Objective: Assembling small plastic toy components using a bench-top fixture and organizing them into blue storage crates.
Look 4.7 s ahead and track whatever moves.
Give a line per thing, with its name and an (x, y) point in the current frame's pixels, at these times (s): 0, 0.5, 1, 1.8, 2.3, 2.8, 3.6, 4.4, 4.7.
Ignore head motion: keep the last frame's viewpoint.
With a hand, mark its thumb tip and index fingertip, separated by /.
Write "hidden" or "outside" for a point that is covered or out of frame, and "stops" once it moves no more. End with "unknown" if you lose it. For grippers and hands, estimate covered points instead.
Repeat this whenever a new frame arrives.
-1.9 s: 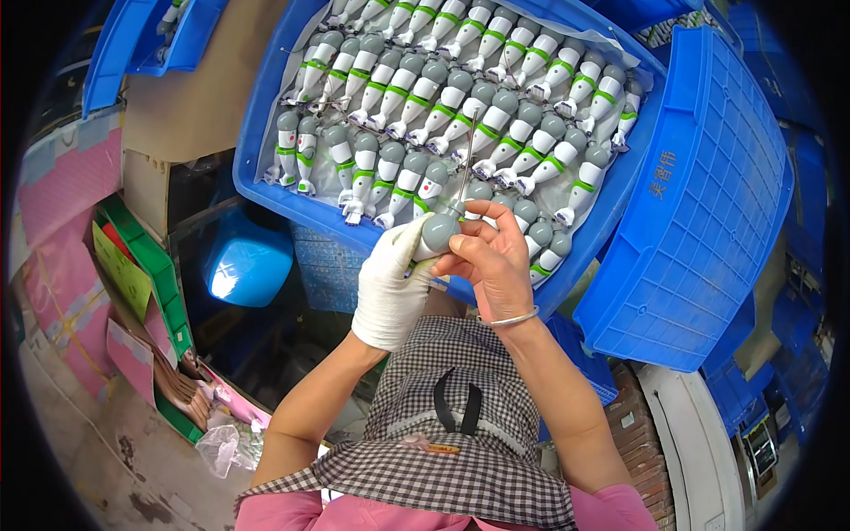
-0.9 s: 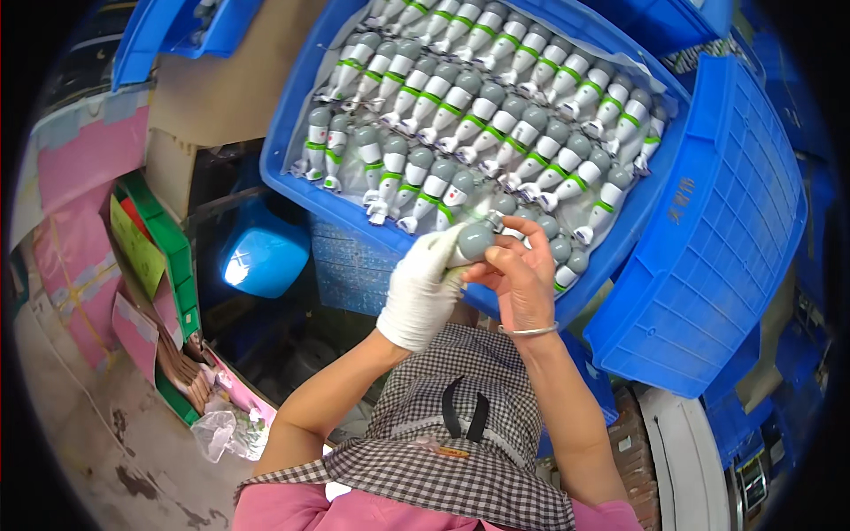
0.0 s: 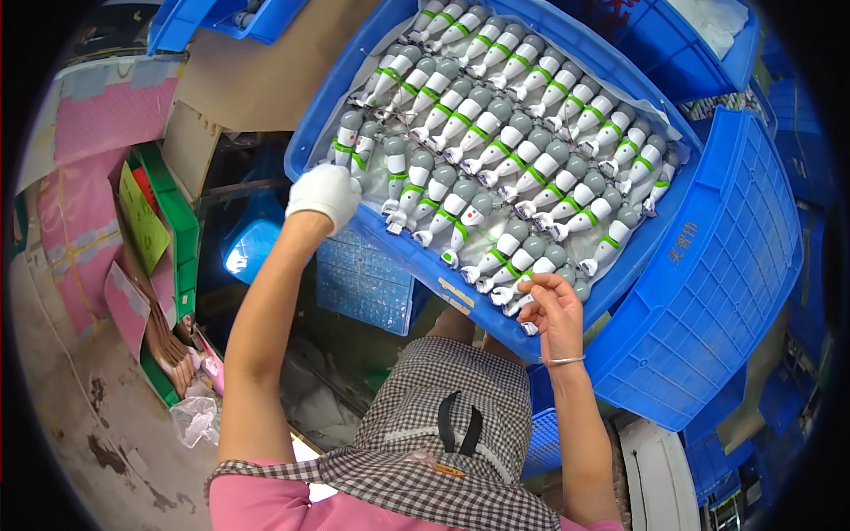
left hand: (352, 184)/(342, 190) (498, 242)/(481, 233) (494, 232)/(484, 215) (496, 252)/(483, 225) (496, 242)/(488, 227) (470, 229)/(467, 221) (462, 238)/(456, 211) (458, 241)/(455, 227) (448, 235)/(454, 211)
right hand: (537, 285)/(534, 278) (547, 298)/(544, 291) (549, 303)/(544, 297) (548, 298)/(543, 293) (549, 300)/(545, 294) (492, 233)/(501, 211) (508, 241)/(507, 215) (504, 226)/(499, 206) (511, 185)/(515, 177)

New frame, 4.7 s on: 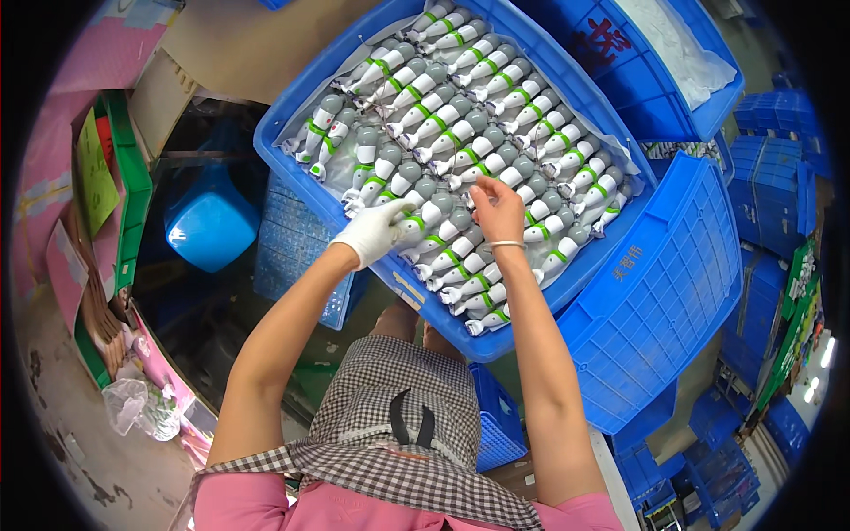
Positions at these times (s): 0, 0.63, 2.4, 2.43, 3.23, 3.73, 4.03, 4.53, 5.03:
white and green toy arm with grey ball joint: (317, 127) (317, 127) (317, 127) (317, 127) (319, 126) (307, 149) (302, 163) (324, 154) (339, 163)
left hand: (403, 231)/(411, 208) (392, 233)/(408, 225) (382, 162)/(361, 154) (382, 161)/(361, 154) (332, 131)/(319, 115) (274, 120)/(320, 125) (260, 138)/(316, 137) (340, 156)/(329, 138) (342, 173)/(339, 160)
right hand: (471, 191)/(475, 184) (457, 217)/(456, 207) (384, 195)/(394, 169) (384, 194)/(393, 169) (393, 204)/(393, 191) (376, 174)/(377, 158) (386, 167)/(389, 149) (384, 150)/(369, 140) (390, 151)/(374, 138)

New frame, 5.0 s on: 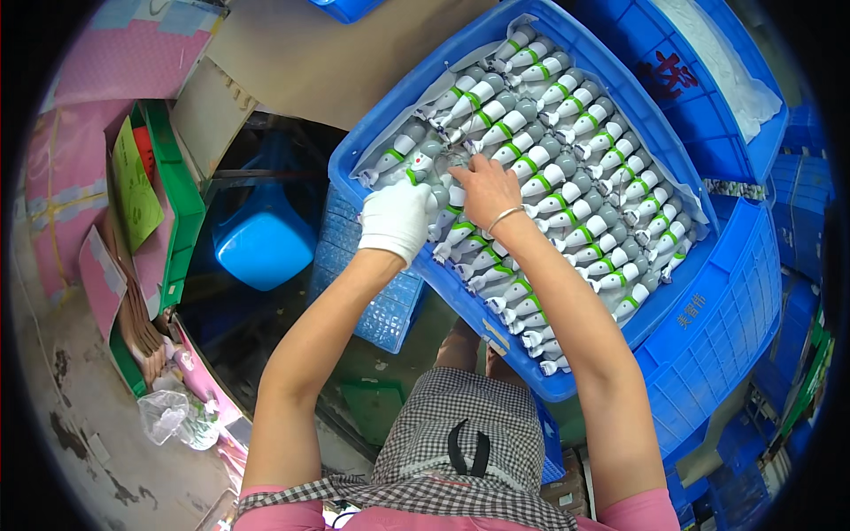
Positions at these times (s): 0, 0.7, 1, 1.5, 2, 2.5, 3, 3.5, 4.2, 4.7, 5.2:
white and green toy arm with grey ball joint: (416, 169) (417, 160) (411, 166) (410, 164) (385, 153) (406, 167) (398, 157) (406, 163) hidden hidden hidden
left hand: (426, 211)/(423, 196) (441, 183)/(435, 167) (401, 165)/(397, 154) (413, 175)/(401, 161) (398, 158)/(387, 145) (416, 162)/(398, 160) (415, 158)/(412, 149) (418, 159)/(405, 146) (461, 167)/(461, 130) (480, 208)/(493, 172) (520, 222)/(532, 185)
right hand: (474, 189)/(457, 173) (473, 191)/(450, 162) (469, 193)/(447, 162) (481, 195)/(460, 170) (483, 200)/(466, 177) (464, 216)/(457, 197) (504, 272)/(499, 257) (511, 303)/(506, 288) (515, 317)/(509, 303) (529, 347)/(525, 332) (533, 455)/(535, 446)

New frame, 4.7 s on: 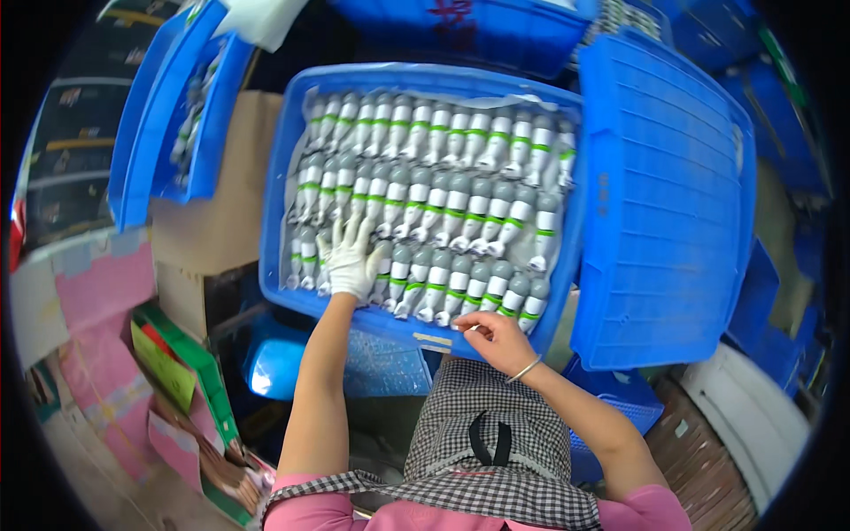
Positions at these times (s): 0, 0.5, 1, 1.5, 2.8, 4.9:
left hand: (379, 250)/(368, 218) (403, 242)/(387, 210) (673, 378)/(689, 366) (717, 308)/(712, 300) (678, 311)/(668, 317) (631, 4)/(630, 9)
right hand: (470, 333)/(461, 322) (563, 421)/(562, 412) (649, 428)/(654, 418) (724, 378)/(726, 367) (781, 165)/(777, 162) (739, 33)/(734, 32)

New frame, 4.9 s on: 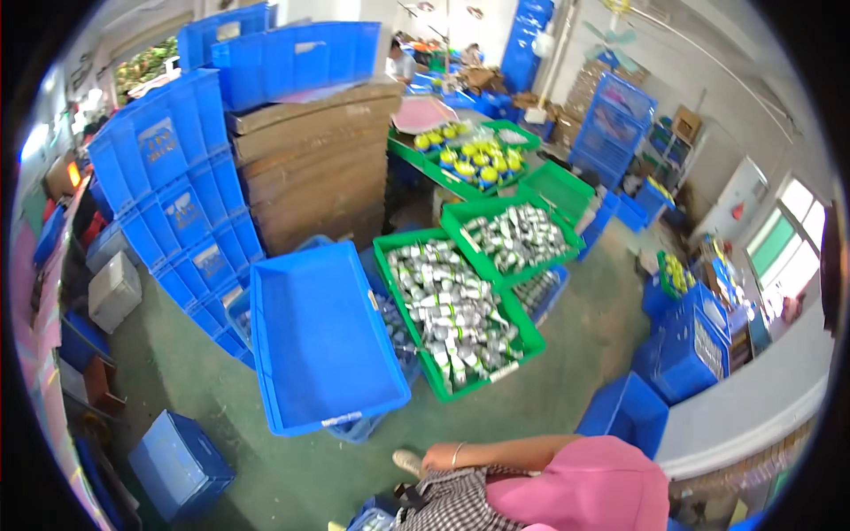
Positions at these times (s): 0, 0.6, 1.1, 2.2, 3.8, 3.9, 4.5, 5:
right hand: (430, 469)/(424, 469) (327, 477)/(311, 473) (247, 465)/(246, 465) unknown

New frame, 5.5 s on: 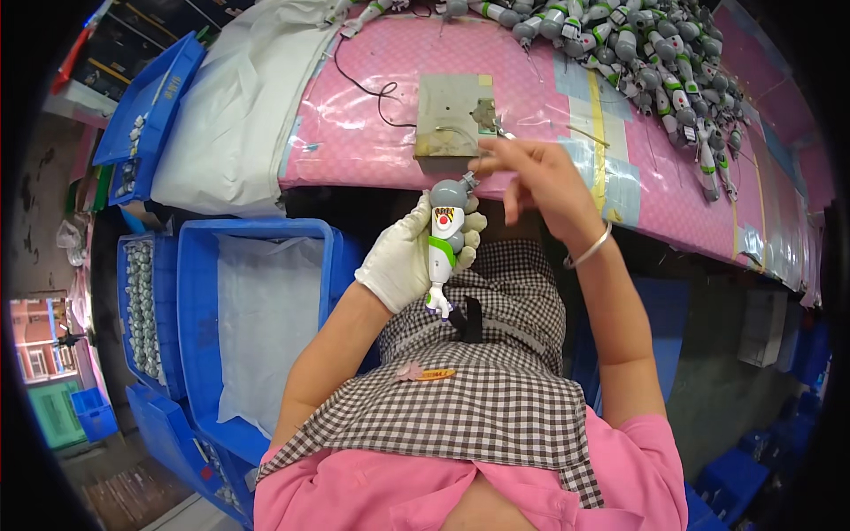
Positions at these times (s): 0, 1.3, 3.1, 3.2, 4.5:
white and green toy arm with grey ball joint: (444, 244) (452, 177) (456, 179) (457, 179) (447, 152)
left hand: (419, 194)/(468, 202) (460, 137)/(477, 153) (474, 150)/(482, 161) (473, 151)/(481, 162) (462, 115)/(473, 133)
right hand: (496, 149)/(481, 154) (504, 128)/(508, 133) stops

